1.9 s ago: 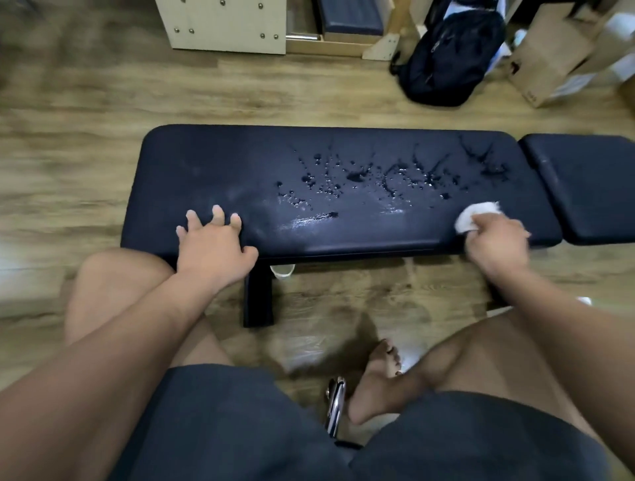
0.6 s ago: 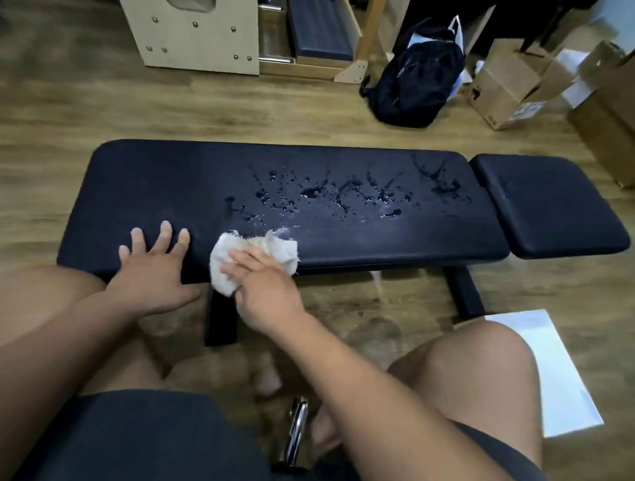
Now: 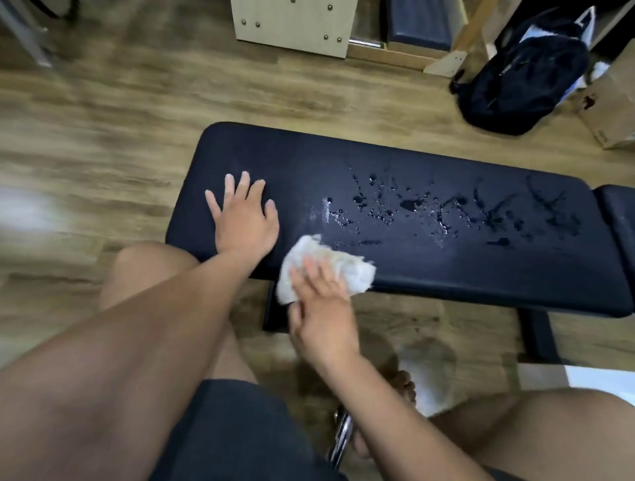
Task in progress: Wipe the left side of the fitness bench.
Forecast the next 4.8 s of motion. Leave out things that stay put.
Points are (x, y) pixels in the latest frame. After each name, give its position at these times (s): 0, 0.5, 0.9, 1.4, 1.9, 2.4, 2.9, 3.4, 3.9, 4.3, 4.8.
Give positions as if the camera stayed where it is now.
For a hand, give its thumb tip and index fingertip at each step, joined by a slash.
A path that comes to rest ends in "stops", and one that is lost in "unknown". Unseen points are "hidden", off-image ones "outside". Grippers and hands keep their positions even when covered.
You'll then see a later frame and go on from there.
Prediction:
small white towel: (324, 270) (334, 184) (332, 150) (327, 223) (324, 166) (337, 257) (345, 149) (350, 205) (365, 257) (380, 158) (379, 174)
right hand: (299, 301)/(297, 271) (319, 200)/(315, 173) (312, 160)/(311, 139) (302, 232)/(296, 204) (299, 182)/(296, 161) (315, 278)/(300, 249) (320, 148)/(316, 130) (326, 233)/(317, 203) (338, 276)/(337, 241) (359, 161)/(357, 138) (350, 192)/(358, 167)

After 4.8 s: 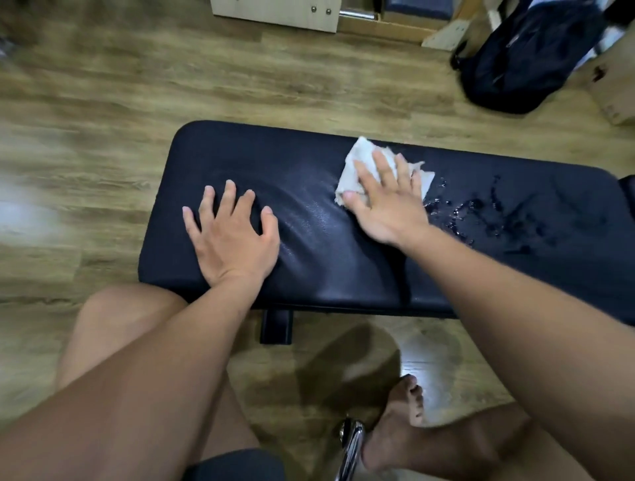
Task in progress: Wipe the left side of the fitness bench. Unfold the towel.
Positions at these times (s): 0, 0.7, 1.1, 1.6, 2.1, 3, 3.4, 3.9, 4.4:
small white towel: (382, 177) (392, 205) (392, 144) (390, 271) (378, 340) (367, 365) (361, 333) (364, 340) (365, 334)
left hand: (264, 208)/(247, 192) (263, 212)/(245, 191) (264, 212)/(245, 191) (265, 213)/(250, 192) (360, 313)/(354, 334) (349, 333)/(331, 322) (332, 318)/(333, 300) (323, 307)/(331, 299) (331, 321)/(333, 318)
right hand: (349, 199)/(357, 168) (368, 209)/(375, 176) (370, 138)/(376, 128) (372, 299)/(356, 277) (427, 306)/(357, 305) (404, 350)/(382, 348) (398, 346)/(402, 355) (398, 343)/(397, 334) (414, 332)/(413, 321)

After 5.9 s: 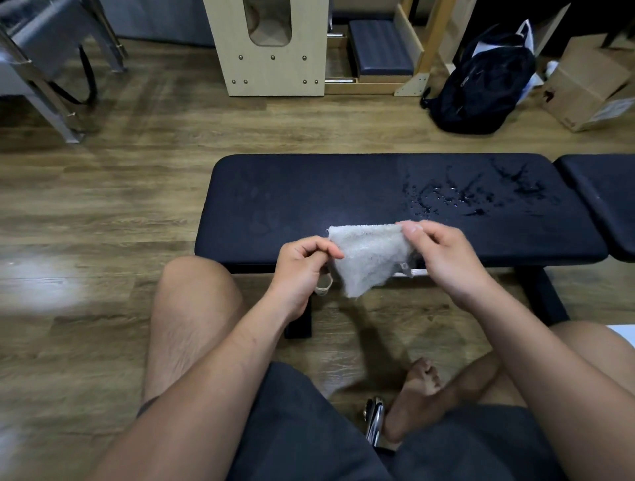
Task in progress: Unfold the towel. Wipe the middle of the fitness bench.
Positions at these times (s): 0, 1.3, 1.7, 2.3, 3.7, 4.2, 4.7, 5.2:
small white towel: (369, 255) (385, 271) (358, 238) (258, 225) (567, 217) (472, 213) (430, 202) (555, 195)
left hand: (328, 259)/(342, 257) (356, 260)/(353, 271) (297, 250)/(289, 236) (258, 253)/(238, 230) (375, 297)/(380, 233) (369, 284)/(371, 237) (353, 299)/(370, 228) (352, 300)/(372, 230)
right hand: (403, 224)/(400, 248) (404, 257)/(409, 243) (370, 242)/(373, 228) (260, 252)/(253, 233) (569, 229)/(568, 239) (492, 238)/(487, 236) (422, 225)/(419, 227) (560, 215)/(560, 224)

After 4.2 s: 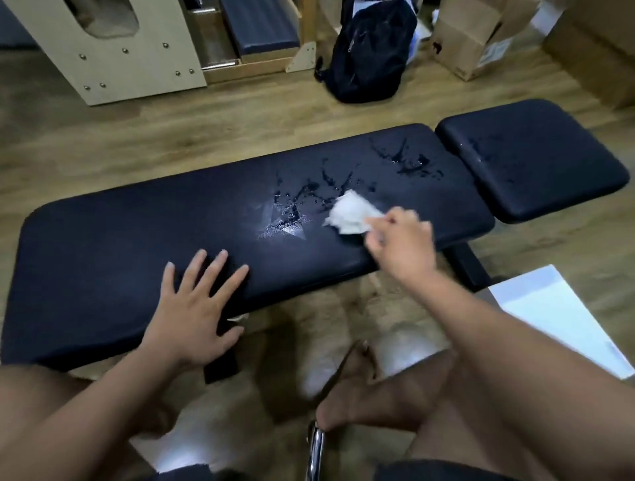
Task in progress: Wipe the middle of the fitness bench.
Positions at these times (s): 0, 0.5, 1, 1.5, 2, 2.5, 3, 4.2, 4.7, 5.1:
small white towel: (353, 213) (300, 215) (432, 173) (310, 212) (224, 240) (435, 173) (323, 193) (259, 163) (418, 139) (185, 201)
left hand: (246, 334)/(245, 270) (233, 355)/(240, 262) (232, 357)/(241, 263) (234, 353)/(240, 263) (235, 352)/(238, 267) stops
right hand: (377, 238)/(376, 233) (295, 245)/(297, 246) (439, 196)/(444, 203) (348, 221)/(359, 223) (248, 269)/(250, 262) (425, 193)/(436, 193) (340, 214)/(337, 209) (277, 187)/(276, 182) (423, 159)/(422, 157) (216, 222)/(207, 217)

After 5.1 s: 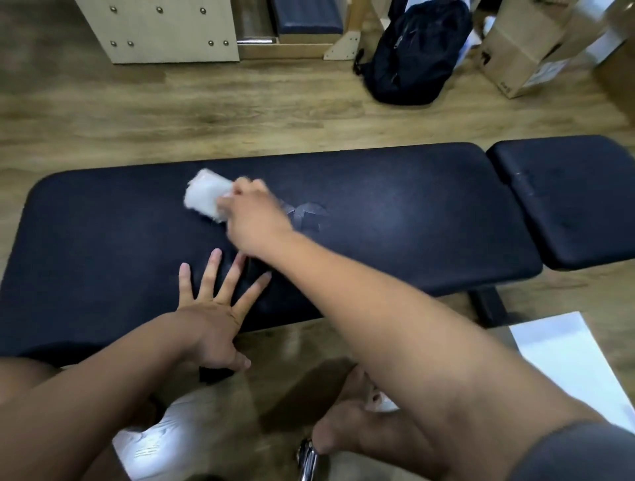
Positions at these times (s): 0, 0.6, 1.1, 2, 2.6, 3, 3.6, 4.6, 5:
small white towel: (210, 194) (384, 160) (389, 193) (460, 244) (200, 267) (427, 221) (381, 238) (46, 218) (37, 202)
left hand: (247, 368)/(263, 274) (246, 368)/(264, 274) (248, 363)/(265, 272) (230, 312)/(216, 245) (211, 302)/(167, 231) (217, 305)/(170, 229) (93, 303)/(73, 266) outside outside
right hand: (241, 222)/(231, 214) (376, 191)/(373, 187) (410, 223)/(401, 213) (479, 280)/(476, 281) (242, 286)/(240, 276) (409, 245)/(411, 242) (379, 263)/(383, 256) (69, 218)/(73, 214) (74, 234)/(77, 230)

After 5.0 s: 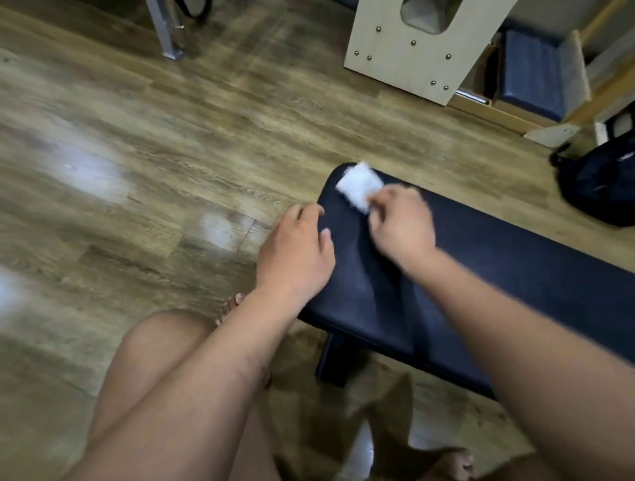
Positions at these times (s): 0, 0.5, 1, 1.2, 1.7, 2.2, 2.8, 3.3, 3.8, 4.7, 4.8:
small white towel: (360, 186) (426, 179) (448, 244) (467, 202) (599, 322) (537, 358) (632, 373) outside outside outside outside
left hand: (328, 228)/(323, 214) (377, 285)/(372, 232) (379, 309)/(379, 228) (379, 310)/(382, 236) (455, 340)/(458, 288) (563, 399)/(532, 338) (565, 407)/(535, 317) (564, 412)/(530, 315) (565, 407)/(532, 316) (566, 411)/(529, 312) (564, 411)/(527, 310)
right hand: (373, 225)/(366, 221) (431, 185)/(431, 184) (473, 250)/(463, 247) (483, 226)/(469, 206) (624, 359)/(607, 340) (564, 405)/(557, 389) (620, 422)/(611, 413) outside outside outside outside

